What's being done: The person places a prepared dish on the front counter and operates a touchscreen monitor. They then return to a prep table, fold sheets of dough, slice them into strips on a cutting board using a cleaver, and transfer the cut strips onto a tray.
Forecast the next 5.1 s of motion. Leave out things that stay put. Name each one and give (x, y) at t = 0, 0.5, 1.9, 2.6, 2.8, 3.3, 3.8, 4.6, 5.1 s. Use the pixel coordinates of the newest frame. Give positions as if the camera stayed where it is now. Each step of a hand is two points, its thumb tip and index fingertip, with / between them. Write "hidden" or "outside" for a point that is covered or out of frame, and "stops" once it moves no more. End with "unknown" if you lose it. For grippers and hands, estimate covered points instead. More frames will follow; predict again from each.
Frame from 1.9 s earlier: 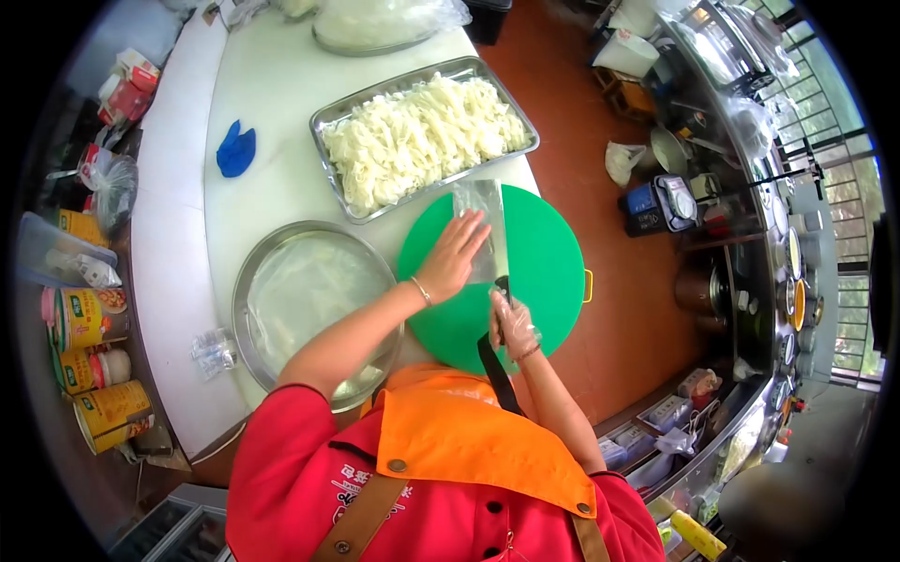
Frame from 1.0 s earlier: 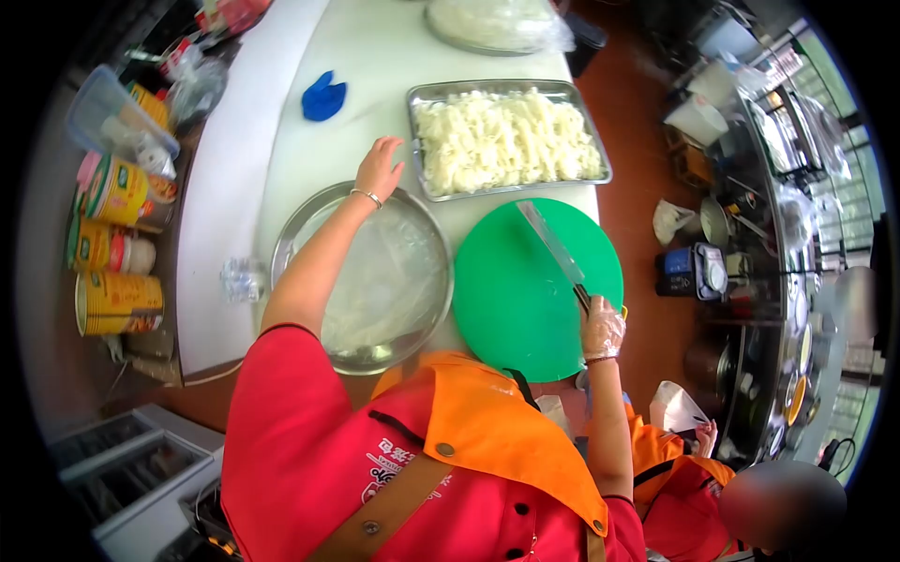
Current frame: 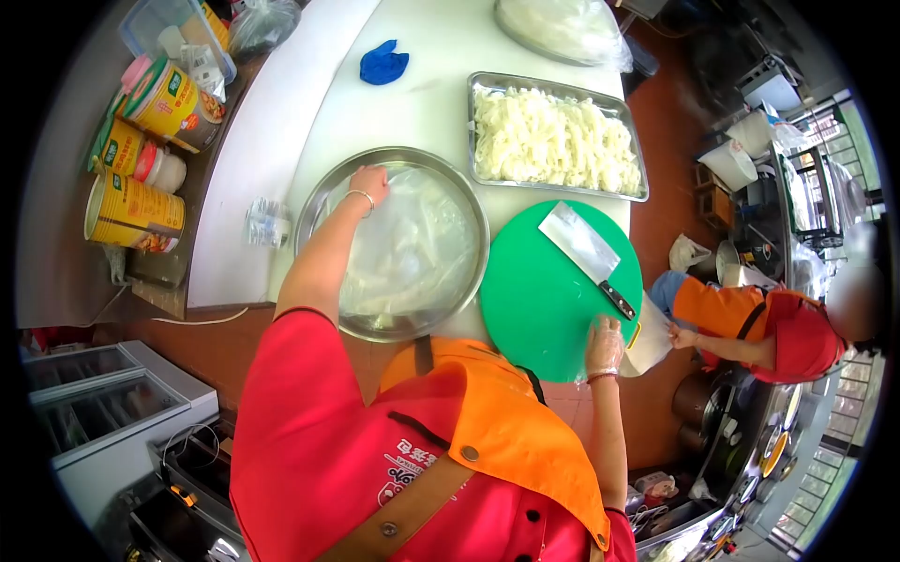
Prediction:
translucent white dough sheet: (398, 244) (418, 279) (377, 273) (384, 277) (377, 286) (451, 222) (595, 274) (548, 304) (548, 304)
translucent white dough sheet: hidden hidden hidden (386, 219) (386, 219) (386, 219) (386, 219) (386, 219) (403, 248)
left hand: (385, 184)/(380, 181) (402, 227)/(405, 219) (381, 290)/(384, 286) (379, 285)/(373, 278) (384, 299)/(378, 290) (380, 263)/(375, 252) (498, 261)/(499, 253) (416, 261)/(420, 250) (354, 207)/(346, 203)
right hand: (594, 327)/(601, 316) (573, 312)/(572, 304) (481, 279)/(480, 275) (480, 244)/(484, 247) (462, 279)/(462, 272) (574, 267)/(569, 261) (613, 297)/(611, 290) (609, 276)/(608, 269) (600, 290)/(610, 280)

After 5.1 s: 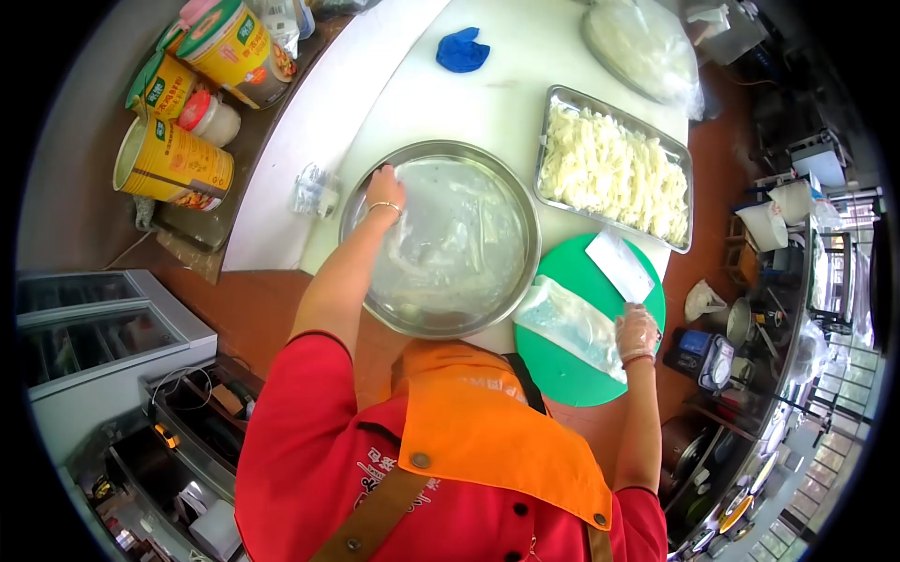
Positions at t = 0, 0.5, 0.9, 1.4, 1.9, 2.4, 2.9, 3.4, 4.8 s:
steel cleaver with black handle: (622, 268) (613, 272) (613, 272) (613, 272) (613, 272) (613, 272) (613, 272) (613, 272) (672, 356)
translucent white dough sheet: (443, 236) (445, 240) (439, 251) (464, 270) (459, 275) (475, 278) (585, 261) (642, 332) (688, 328)
left hand: (400, 183)/(392, 176) (426, 210)/(425, 205) (449, 270)/(451, 259) (464, 317)/(466, 314) (414, 286)/(413, 276) (428, 301)/(423, 292) (452, 275)/(448, 263) (533, 289)/(532, 277) (624, 305)/(637, 299)
right hand: (619, 319)/(630, 312) (522, 289)/(523, 286) (475, 240)/(478, 228) (529, 267)/(538, 266) (502, 220)/(498, 213) (517, 247)/(518, 246) (613, 263)/(612, 257) (638, 355)/(636, 353) (594, 375)/(593, 384)

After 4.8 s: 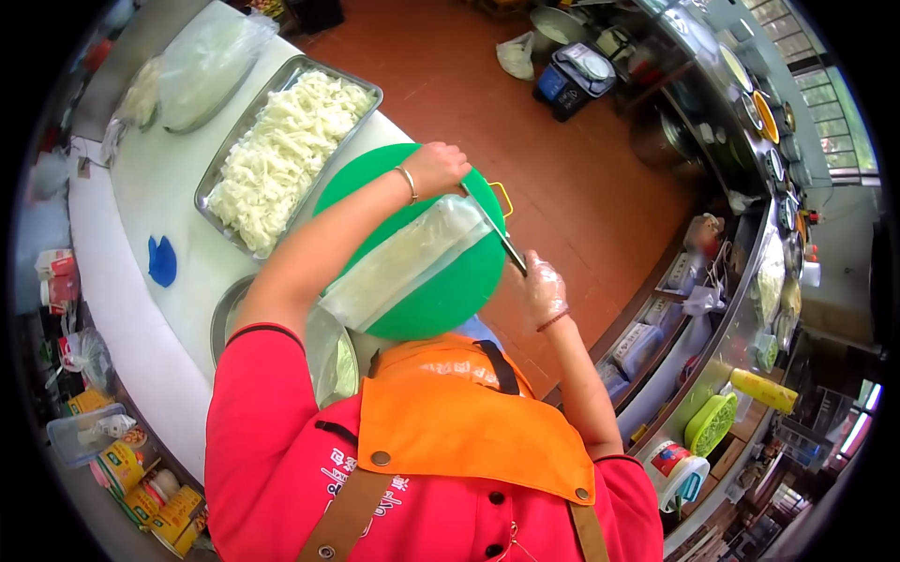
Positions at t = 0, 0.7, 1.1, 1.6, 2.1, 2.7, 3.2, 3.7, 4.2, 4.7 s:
steel cleaver with black handle: (488, 222) (470, 218) (466, 235) (458, 220) (442, 235) (447, 240) (426, 249) (419, 193) (373, 220) (432, 251)
left hand: (454, 194)/(453, 177) (441, 199)/(443, 184) (437, 208)/(437, 194) (428, 200)/(428, 184) (413, 217)/(410, 202) (418, 219)/(415, 198) (402, 233)/(399, 216) (386, 180)/(384, 160) (341, 212)/(337, 194) (407, 240)/(402, 218)
right hand: (509, 266)/(521, 268) (503, 271)/(516, 275) (497, 282)/(513, 284) (484, 266)/(500, 270) (469, 284)/(491, 287) (476, 285)/(499, 292) (460, 296)/(480, 295) (444, 232)/(462, 229) (409, 255)/(411, 245) (462, 289)/(476, 280)

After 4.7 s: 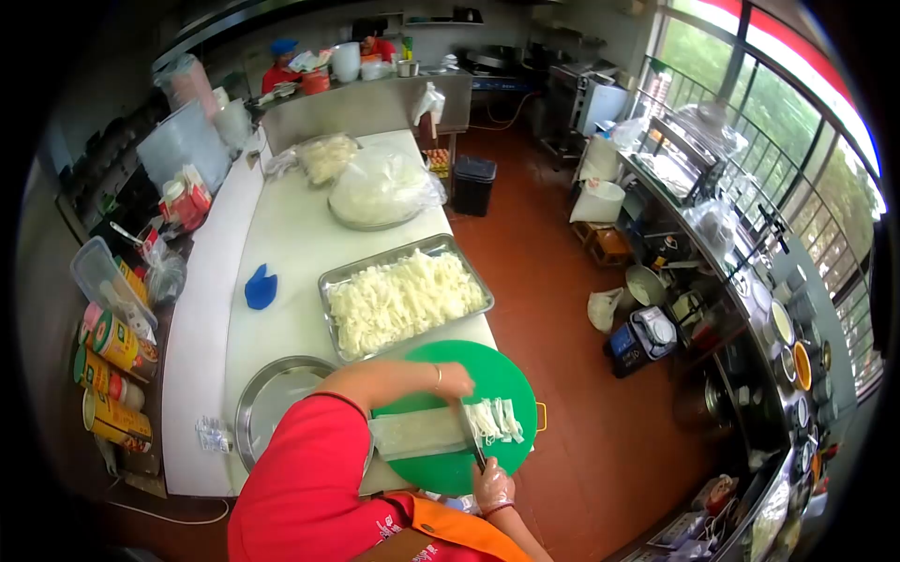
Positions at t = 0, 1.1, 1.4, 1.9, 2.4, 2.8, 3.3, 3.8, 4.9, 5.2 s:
steel cleaver with black handle: (467, 429) (487, 402) (471, 383) (467, 411) (459, 422) (455, 427) (447, 433) (441, 419) (431, 426) (466, 394)
left hand: (452, 411)/(458, 394) (464, 375)/(475, 364) (447, 356)/(453, 344) (454, 381)/(452, 373) (452, 394)/(453, 383) (448, 400)/(448, 387) (437, 409)/(436, 393) (426, 402)/(426, 387) (426, 405)/(439, 378) (417, 421)/(418, 407)
right hand: (473, 468)/(488, 468) (482, 437)/(493, 442) (472, 418)/(479, 421) (479, 455)/(490, 449) (474, 469)/(486, 472) (470, 474)/(484, 477) (461, 482)/(476, 486) (453, 465)/(470, 469) (451, 471)/(462, 475) (496, 458)/(507, 459)

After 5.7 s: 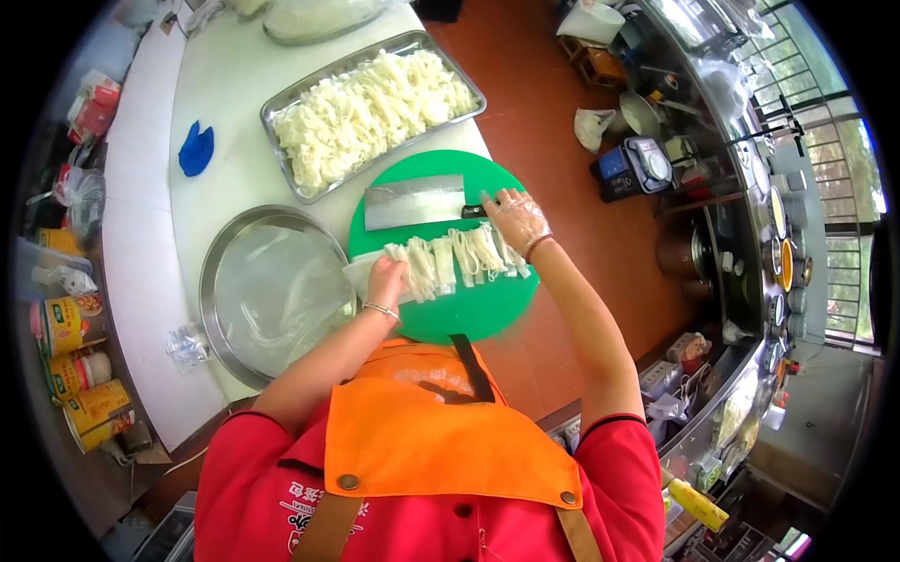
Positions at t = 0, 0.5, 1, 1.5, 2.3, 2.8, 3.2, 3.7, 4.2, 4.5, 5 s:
translucent white dough sheet: (363, 274) (363, 274) (363, 274) (363, 274) (363, 274) (363, 274) (394, 295) (389, 290) (391, 291) (392, 290) (438, 266)
bunch of cut white dough strips: (458, 259) (454, 264) (450, 264) (383, 155) (342, 144) (349, 155) hidden hidden hidden hidden hidden
left hand: (405, 264)/(401, 256) (421, 257)/(416, 262) (443, 254)/(430, 247) (379, 152)/(365, 142) (321, 141)/(311, 119) (353, 219)/(350, 196) (396, 297)/(391, 266) (373, 281)/(369, 279) (384, 276)/(378, 265) (389, 284)/(386, 277) (418, 264)/(418, 241)
right hand: (497, 216)/(495, 205) (473, 243)/(493, 242) (444, 260)/(439, 257) (389, 136)/(395, 136) (354, 127)/(340, 126) (412, 144)/(403, 137) (452, 296)/(454, 287) (410, 288)/(403, 265) (399, 277)/(405, 262) (399, 287)/(407, 280) (474, 220)/(478, 196)

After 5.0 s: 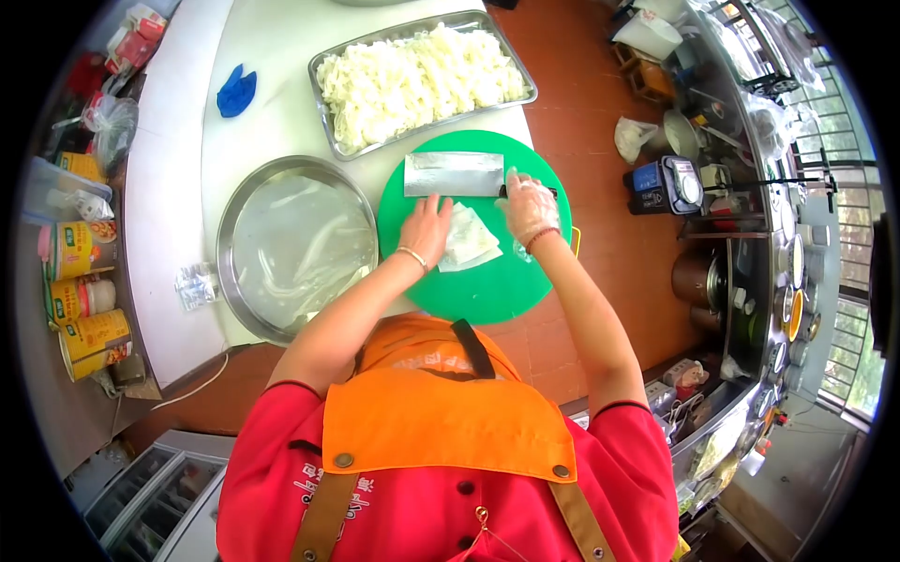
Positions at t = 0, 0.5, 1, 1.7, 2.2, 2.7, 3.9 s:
steel cleaver with black handle: (461, 176) (477, 198) (489, 238) (493, 241) (486, 238) (472, 246) (452, 240)
translucent white dough sheet: (464, 237) (469, 245) (460, 247) (460, 247) (460, 247) (460, 247) (446, 249)
left hand: (444, 233)/(448, 211) (448, 259)/(459, 237) (465, 217)/(468, 206) (461, 214)/(460, 203) (455, 214)/(452, 202) (443, 220)/(442, 215) (437, 265)/(452, 252)
right hand: (506, 200)/(514, 178) (522, 242)/(530, 237) (507, 271)/(519, 268) (516, 288)/(535, 288) (509, 288)/(528, 287) (495, 291)/(514, 290) (488, 283)/(503, 283)

